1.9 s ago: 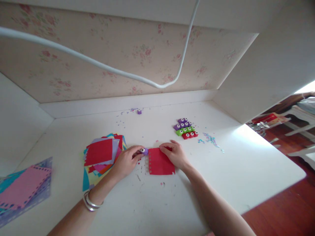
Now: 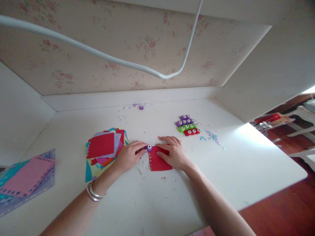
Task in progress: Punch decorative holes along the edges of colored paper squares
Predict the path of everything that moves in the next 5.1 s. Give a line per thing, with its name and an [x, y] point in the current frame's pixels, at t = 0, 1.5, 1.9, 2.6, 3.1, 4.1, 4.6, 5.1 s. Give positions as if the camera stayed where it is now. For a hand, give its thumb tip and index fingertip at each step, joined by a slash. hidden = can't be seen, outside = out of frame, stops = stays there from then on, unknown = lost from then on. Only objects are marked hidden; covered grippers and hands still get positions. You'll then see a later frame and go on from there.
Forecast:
purple craft punch: [149, 148] [149, 148] [149, 149] [149, 148] [145, 150] [176, 118] [179, 118] [179, 118]
left hand: [146, 149]/[150, 146] [148, 151]/[149, 146] [148, 151]/[149, 146] [150, 146]/[150, 148] [147, 147]/[146, 148] [176, 119]/[178, 115] [163, 109]/[168, 109] [140, 113]/[143, 112]

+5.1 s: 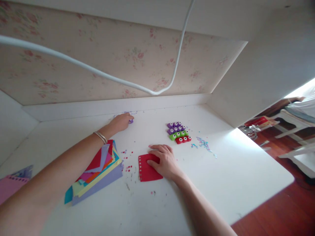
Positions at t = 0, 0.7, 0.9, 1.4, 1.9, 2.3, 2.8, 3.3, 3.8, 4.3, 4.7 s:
purple craft punch: [130, 121] [132, 159] [134, 160] [135, 166] [136, 167] [136, 167] [136, 167] [136, 167] [139, 169] [139, 169] [139, 172]
left hand: [130, 122]/[134, 121] [129, 164]/[134, 158] [130, 164]/[134, 157] [134, 171]/[136, 164] [134, 172]/[137, 164] [134, 172]/[136, 164] [134, 171]/[136, 163] [134, 171]/[136, 163] [137, 175]/[138, 165] [136, 175]/[138, 167] [136, 177]/[138, 170]
right hand: [149, 161]/[148, 154] [150, 157]/[150, 159] [151, 156]/[150, 158] [151, 155]/[150, 156] [153, 152]/[152, 152] [154, 152]/[153, 152] [154, 152]/[153, 152] [154, 152]/[152, 153] [152, 154]/[150, 154] stops

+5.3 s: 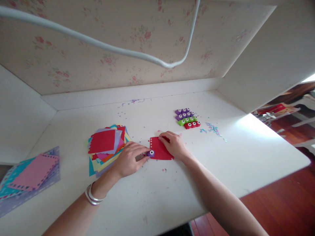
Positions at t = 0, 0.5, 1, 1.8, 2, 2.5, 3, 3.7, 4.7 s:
red paper square: [161, 149] [161, 149] [161, 149] [161, 149] [161, 149] [160, 149] [161, 150] [160, 149] [156, 153]
purple craft punch: [151, 153] [151, 153] [149, 150] [151, 150] [152, 151] [152, 149] [152, 152] [141, 149] [161, 117]
left hand: [148, 157]/[150, 152] [149, 156]/[150, 151] [148, 153]/[149, 148] [149, 153]/[150, 147] [149, 154]/[151, 148] [152, 148]/[153, 147] [151, 148]/[151, 150] [144, 153]/[146, 145] [164, 118]/[162, 117]

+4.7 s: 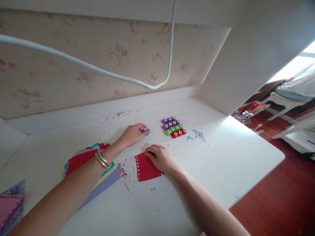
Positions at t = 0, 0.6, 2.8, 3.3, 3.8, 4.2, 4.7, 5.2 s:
purple craft punch: [146, 130] [161, 122] hidden hidden hidden hidden hidden hidden
left hand: [149, 131]/[147, 129] [163, 119]/[160, 124] [134, 203]/[139, 197] [134, 203]/[140, 197] unknown

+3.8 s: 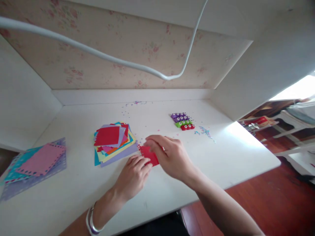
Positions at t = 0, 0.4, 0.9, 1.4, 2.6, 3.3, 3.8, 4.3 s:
right hand: [153, 144]/[149, 145] [184, 128]/[192, 120] [189, 124]/[190, 125] [185, 127]/[184, 130] [167, 138]/[165, 138] [200, 113]/[196, 113] unknown

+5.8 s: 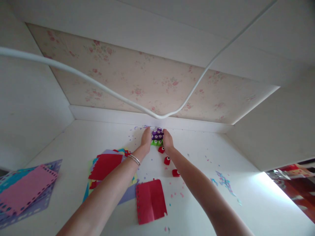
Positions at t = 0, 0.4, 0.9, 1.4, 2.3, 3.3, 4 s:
right hand: [165, 130]/[160, 130] [162, 128]/[157, 128] [156, 125]/[157, 125] [157, 126]/[158, 127] [148, 123]/[145, 124] [160, 142]/[161, 127] [155, 140]/[160, 130]

